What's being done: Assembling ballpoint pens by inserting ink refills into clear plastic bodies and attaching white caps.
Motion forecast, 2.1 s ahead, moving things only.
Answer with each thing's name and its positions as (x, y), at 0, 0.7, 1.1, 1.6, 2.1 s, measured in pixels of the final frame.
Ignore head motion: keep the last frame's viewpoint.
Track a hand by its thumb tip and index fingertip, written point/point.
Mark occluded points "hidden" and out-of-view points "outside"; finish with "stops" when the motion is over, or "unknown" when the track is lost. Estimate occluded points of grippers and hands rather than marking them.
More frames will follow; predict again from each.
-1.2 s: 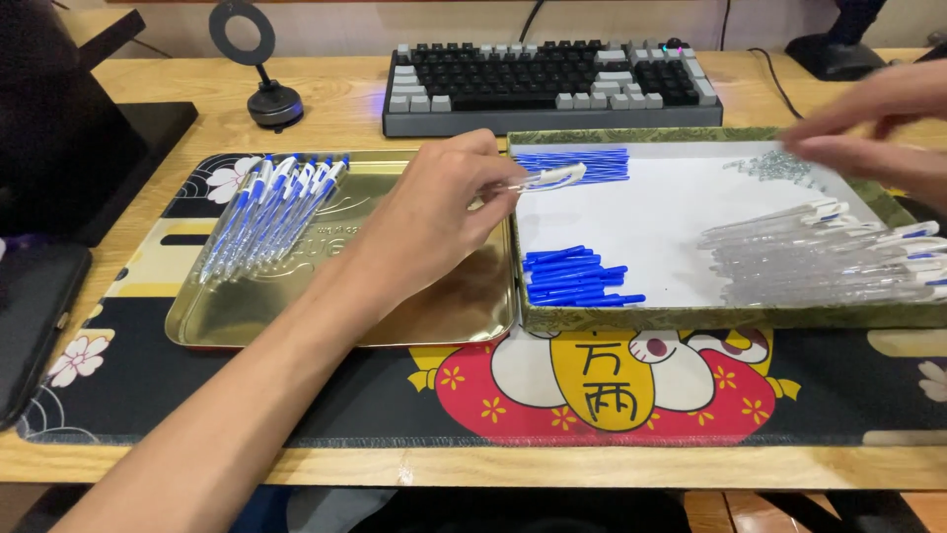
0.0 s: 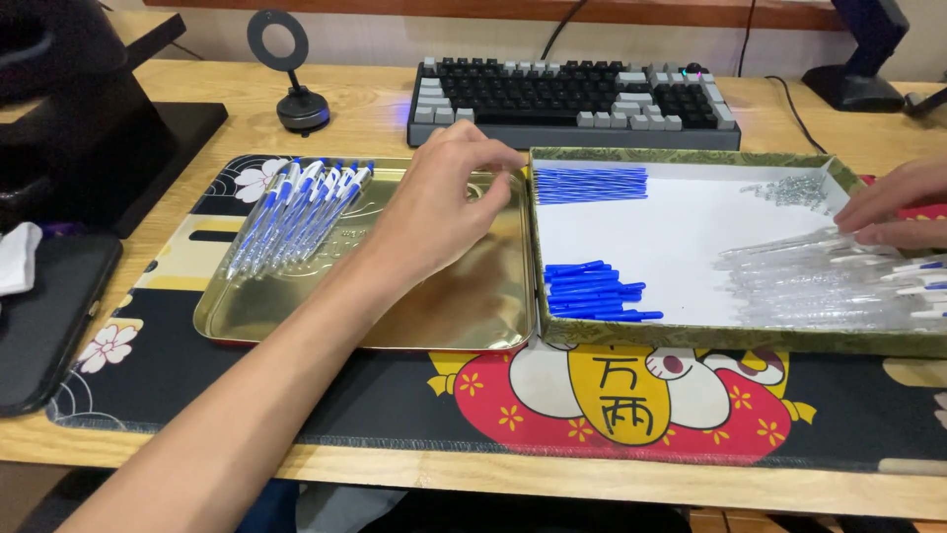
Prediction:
left hand: (507, 172)/(529, 162) (376, 176)/(358, 184) (380, 184)/(362, 183) stops
right hand: (862, 244)/(841, 235) (784, 205)/(758, 209) (787, 230)/(774, 239) (795, 227)/(781, 236) (794, 228)/(780, 232)

